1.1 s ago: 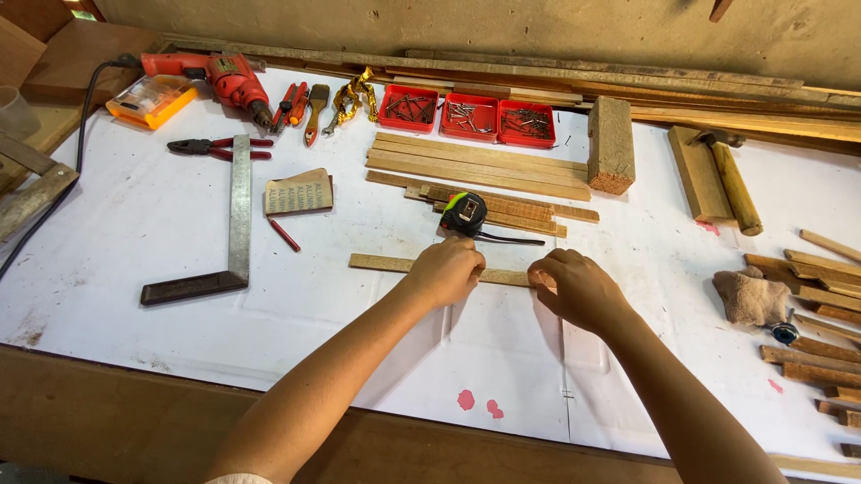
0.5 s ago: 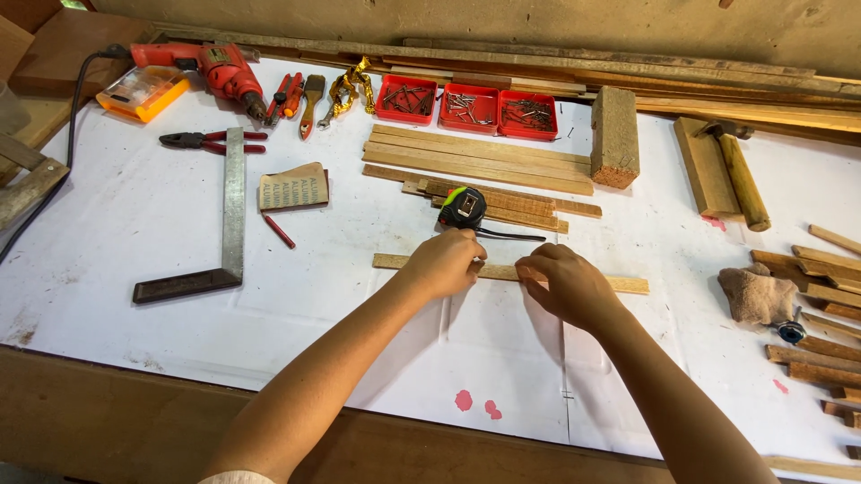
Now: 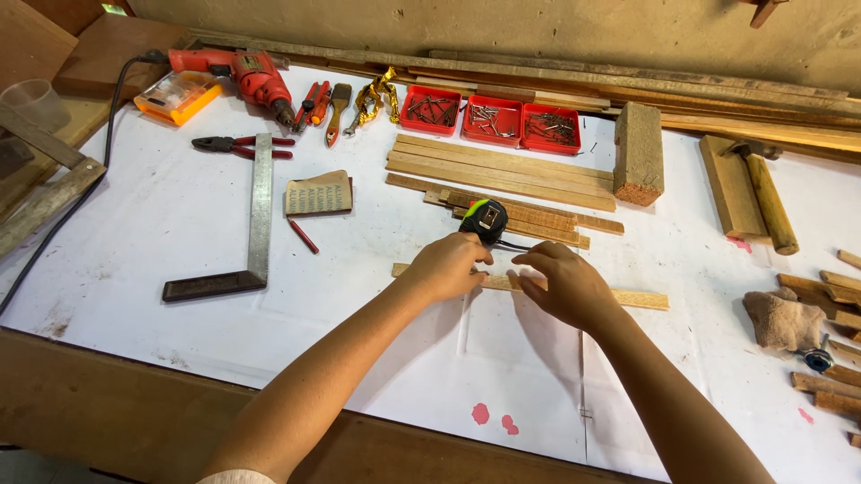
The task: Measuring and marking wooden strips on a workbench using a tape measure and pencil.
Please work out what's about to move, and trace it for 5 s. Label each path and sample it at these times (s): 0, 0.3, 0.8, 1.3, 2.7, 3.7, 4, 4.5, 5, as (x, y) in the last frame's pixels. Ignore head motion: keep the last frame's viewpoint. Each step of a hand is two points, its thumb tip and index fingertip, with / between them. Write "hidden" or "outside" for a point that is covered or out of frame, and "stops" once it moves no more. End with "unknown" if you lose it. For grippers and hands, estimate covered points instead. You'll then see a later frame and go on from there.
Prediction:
black and green tape measure: (484, 221) (484, 221) (484, 221) (484, 221) (487, 222) (687, 239) stops
short brown wooden strip: (515, 212) (515, 212) (497, 199) (496, 192) (519, 258) stops
left hand: (483, 279)/(487, 266) (474, 236)/(477, 222) (475, 191)/(484, 187) (478, 196)/(486, 183) (474, 245)/(484, 204) (676, 260)/(696, 220) (676, 265)/(689, 227) (649, 251)/(660, 221) (533, 254)/(541, 238)
right hand: (516, 279)/(517, 263) (533, 243)/(531, 222) (510, 212)/(506, 194) (511, 200)/(508, 181) (499, 239)/(501, 201) (706, 254)/(719, 218) (704, 257)/(716, 225) (685, 242)/(686, 215) (547, 256)/(543, 230)

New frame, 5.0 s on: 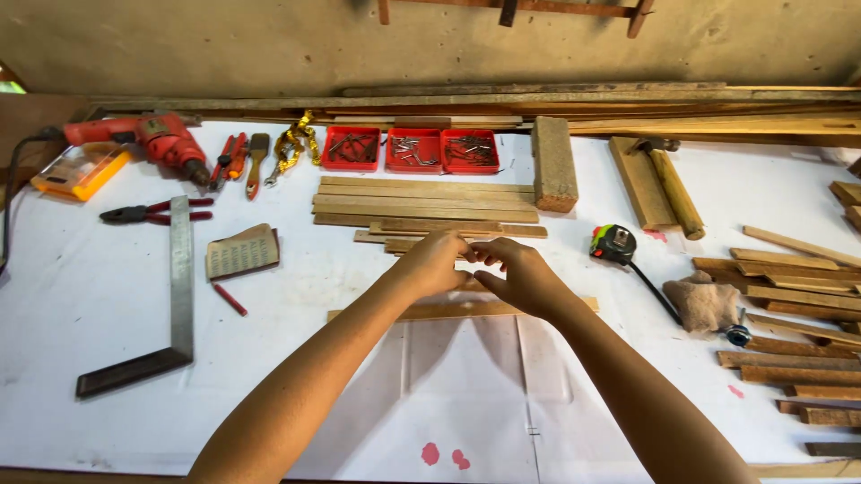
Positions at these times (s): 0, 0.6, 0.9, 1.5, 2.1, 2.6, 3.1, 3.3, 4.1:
long pale wooden strip: (464, 309) (464, 309) (464, 309) (464, 309) (472, 299) (477, 295) stops
short brown wooden strip: (471, 285) (424, 276) (418, 280) (421, 269) (422, 361) (408, 365) stops
left hand: (467, 276)/(472, 259) (401, 306)/(403, 291) (396, 289)/(398, 275) (393, 263)/(396, 259) (396, 292)/(402, 278) (387, 297)/(392, 286) stops
right hand: (478, 277)/(471, 252) (437, 300)/(431, 288) (431, 290)/(428, 272) (435, 274)/(427, 266) (415, 317)/(400, 278) (413, 313)/(406, 286) (413, 296)/(407, 282) (410, 296)/(407, 283) (407, 298)/(394, 288)

